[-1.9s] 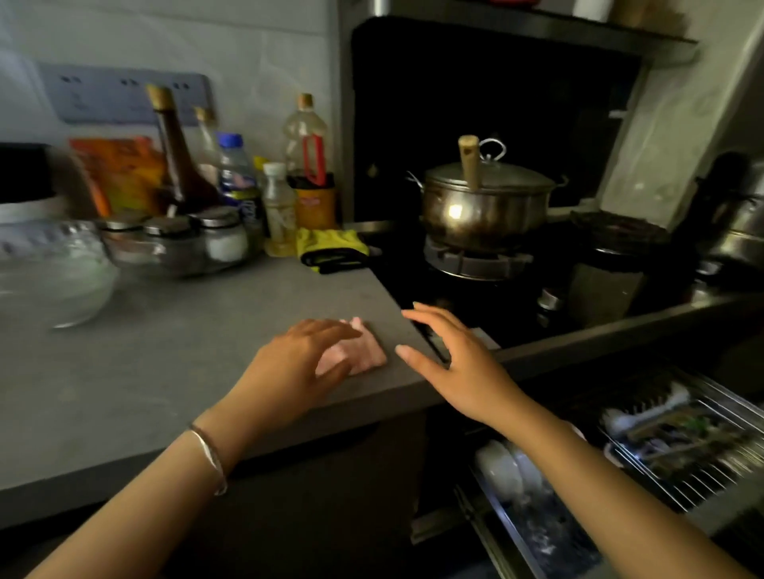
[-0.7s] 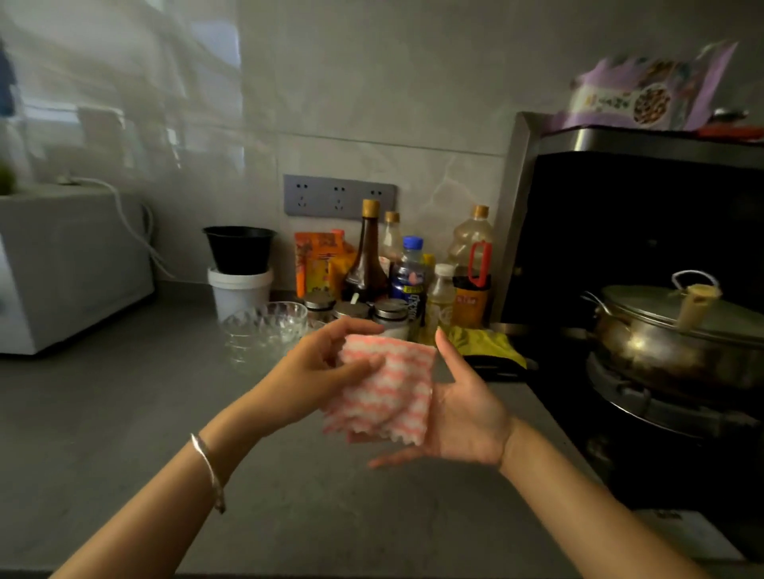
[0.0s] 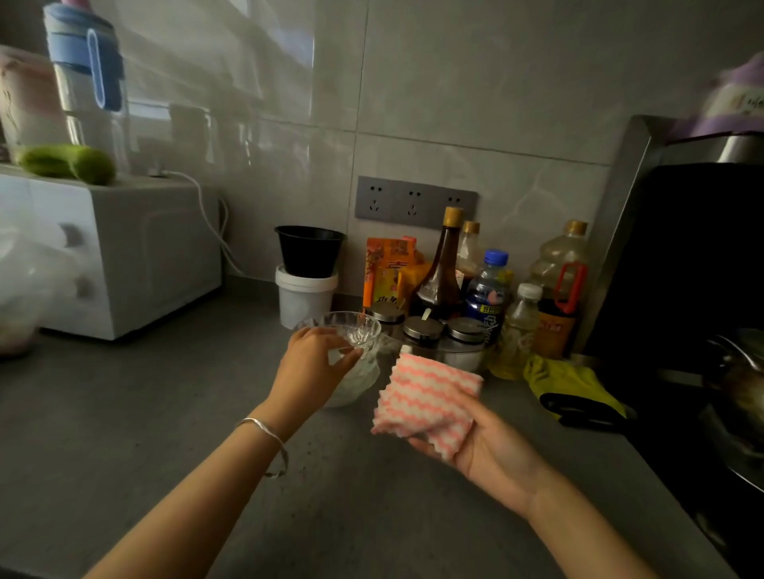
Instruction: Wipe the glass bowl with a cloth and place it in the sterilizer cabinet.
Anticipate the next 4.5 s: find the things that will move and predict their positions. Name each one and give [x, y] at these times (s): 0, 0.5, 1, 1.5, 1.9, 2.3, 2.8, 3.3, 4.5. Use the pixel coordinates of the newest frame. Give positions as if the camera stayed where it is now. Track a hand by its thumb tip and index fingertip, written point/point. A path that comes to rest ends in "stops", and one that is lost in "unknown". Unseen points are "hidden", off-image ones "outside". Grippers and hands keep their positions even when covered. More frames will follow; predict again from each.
pink and white striped cloth: [425, 404] [476, 406] [659, 414] outside [738, 461] [669, 477] [686, 490] [656, 463] [671, 521]
clear patterned glass bowl: [341, 344] [368, 312] [529, 384] [622, 471] [569, 452] [554, 468] [549, 458] [537, 456] [514, 464]
left hand: [361, 348]/[358, 348] [377, 311]/[378, 318] [522, 363]/[528, 394] [577, 381]/[630, 510] [575, 377]/[617, 483] [554, 388]/[579, 490] [510, 372]/[549, 481] [524, 372]/[520, 481] [493, 379]/[523, 463]
right hand: [446, 390]/[418, 382] [503, 390]/[468, 378] [630, 443]/[634, 337] outside [648, 462]/[624, 368] [645, 458]/[611, 362] [686, 429]/[629, 349] [645, 460]/[610, 354] [650, 534]/[633, 412]

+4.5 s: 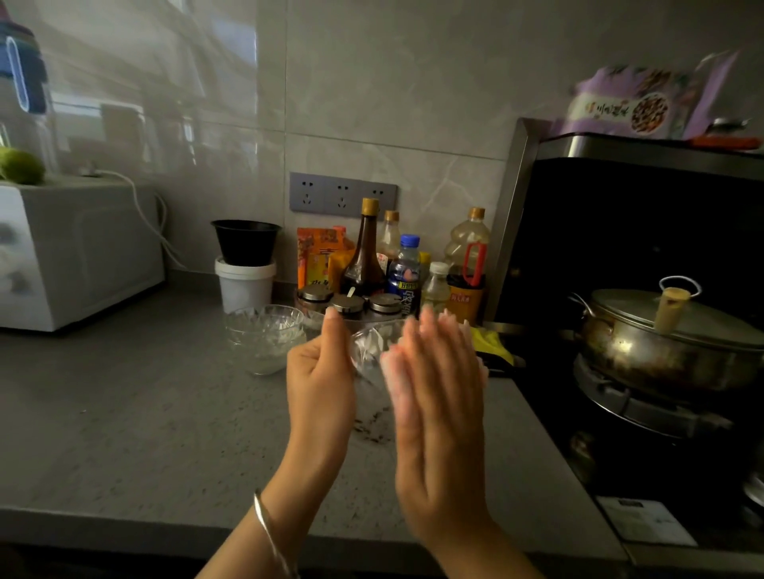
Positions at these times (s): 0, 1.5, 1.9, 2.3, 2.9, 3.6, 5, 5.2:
pink and white striped cloth: [400, 364] [423, 349] [391, 354] [389, 355] [409, 348] [383, 352] [432, 364] [430, 351]
clear patterned glass bowl: [376, 380] [399, 382] [389, 397] [386, 390] [384, 373] [354, 379] [390, 380] [396, 378]
left hand: [338, 310]/[365, 368] [367, 306]/[359, 377] [367, 321]/[388, 379] [365, 319]/[388, 372] [343, 317]/[355, 379] [334, 316]/[316, 377] [352, 310]/[363, 367] [377, 300]/[378, 363]
right hand: [405, 382]/[404, 315] [445, 333]/[410, 303] [391, 345]/[380, 306] [392, 342]/[386, 302] [409, 310]/[386, 307] [385, 306]/[356, 342] [439, 321]/[431, 374] [437, 307]/[435, 368]

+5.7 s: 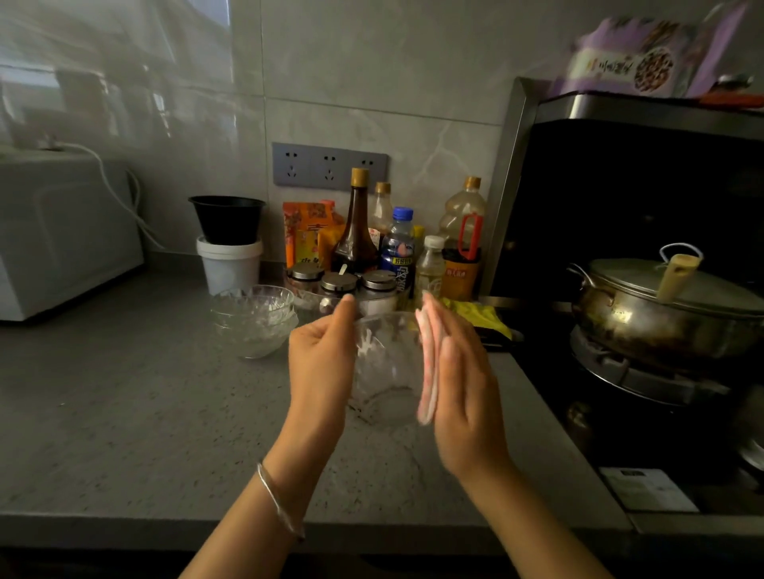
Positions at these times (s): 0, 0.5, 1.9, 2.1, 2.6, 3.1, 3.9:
pink and white striped cloth: [427, 361] [429, 355] [406, 370] [399, 328] [396, 320] [465, 342] [400, 325]
clear patterned glass bowl: [389, 364] [386, 356] [384, 351] [396, 367] [392, 373] [406, 366] [398, 367]
left hand: [353, 291]/[361, 347] [343, 287]/[351, 349] [341, 292]/[343, 352] [367, 297]/[384, 358] [356, 308]/[370, 373] [329, 300]/[371, 347] [361, 301]/[370, 368]
right hand: [446, 335]/[422, 292] [442, 334]/[436, 279] [418, 364]/[421, 294] [410, 324]/[400, 273] [402, 316]/[382, 282] [469, 289]/[432, 342] [420, 312]/[392, 274]

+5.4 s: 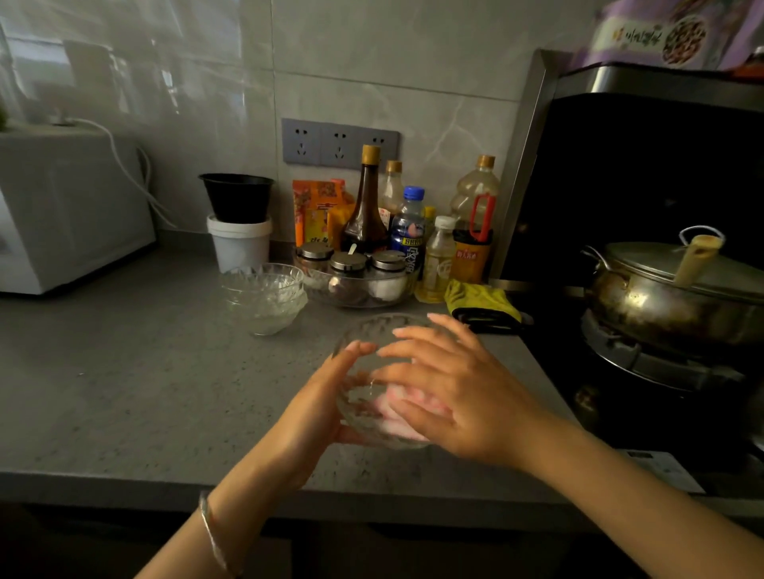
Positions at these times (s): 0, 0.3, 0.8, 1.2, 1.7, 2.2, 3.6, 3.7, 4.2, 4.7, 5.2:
pink and white striped cloth: [408, 412] [410, 390] [399, 392] [408, 417] [407, 393] [411, 392] [379, 411] [408, 397] [397, 411] [408, 379] [409, 379]
clear patterned glass bowl: [392, 380] [385, 371] [391, 362] [407, 389] [395, 373] [397, 377] [408, 352] [395, 377] [397, 371] [405, 406] [394, 382]
left hand: [364, 347]/[388, 344] [340, 341]/[360, 324] [338, 339]/[360, 321] [364, 353]/[386, 346] [369, 331]/[383, 318] [379, 343]/[389, 321] [380, 349]/[394, 315] [366, 347]/[389, 321] [372, 345]/[386, 317] [380, 344]/[421, 351] [367, 336]/[400, 339]
right hand: [387, 393]/[371, 368] [395, 431]/[389, 409] [393, 435]/[378, 395] [426, 470]/[385, 424] [415, 437]/[389, 407] [419, 447]/[403, 410] [375, 420]/[362, 391] [416, 432]/[398, 409] [413, 457]/[384, 421] [468, 416]/[400, 380] [399, 473]/[399, 379]

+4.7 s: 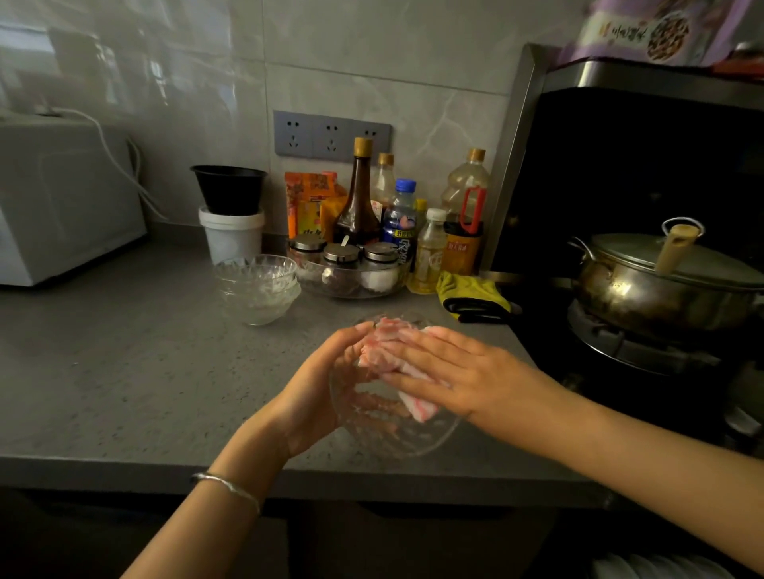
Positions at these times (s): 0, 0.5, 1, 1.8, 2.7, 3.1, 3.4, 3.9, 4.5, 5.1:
pink and white striped cloth: [400, 364] [400, 364] [400, 366] [414, 384] [429, 325] [420, 334] [427, 331] [413, 325] [496, 412] [550, 431]
clear patterned glass bowl: [396, 388] [386, 366] [387, 362] [405, 361] [406, 349] [398, 331] [389, 340] [393, 329] [424, 361] outside
left hand: [372, 329]/[412, 337] [359, 322]/[392, 326] [352, 319]/[391, 319] [375, 326]/[373, 290] [373, 293]/[404, 315] [369, 269]/[397, 295] [377, 295]/[419, 317] [385, 282]/[419, 314] [398, 308]/[391, 340] outside/[731, 562]
right hand: [457, 399]/[392, 365] [391, 453]/[391, 364] [378, 428]/[378, 353] [393, 412]/[398, 405] [414, 314]/[426, 253] [416, 323]/[418, 258] [393, 342]/[386, 278] [399, 326]/[395, 270] [500, 366]/[486, 344] outside

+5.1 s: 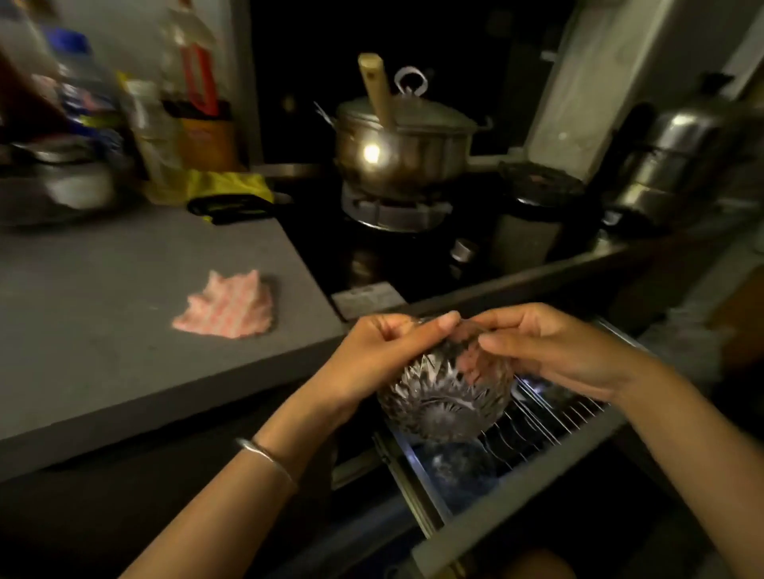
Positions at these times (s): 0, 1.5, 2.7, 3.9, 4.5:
pink and white striped cloth: [227, 307] hidden hidden [187, 279] outside
clear patterned glass bowl: [445, 382] [488, 449] [489, 448] hidden hidden
left hand: [456, 323]/[416, 365] [481, 436]/[467, 415] [490, 409]/[489, 386] [191, 287]/[203, 284] outside
right hand: [484, 346]/[443, 335] [488, 418]/[486, 421] [531, 377]/[524, 363] [233, 308]/[230, 313] [23, 150]/outside

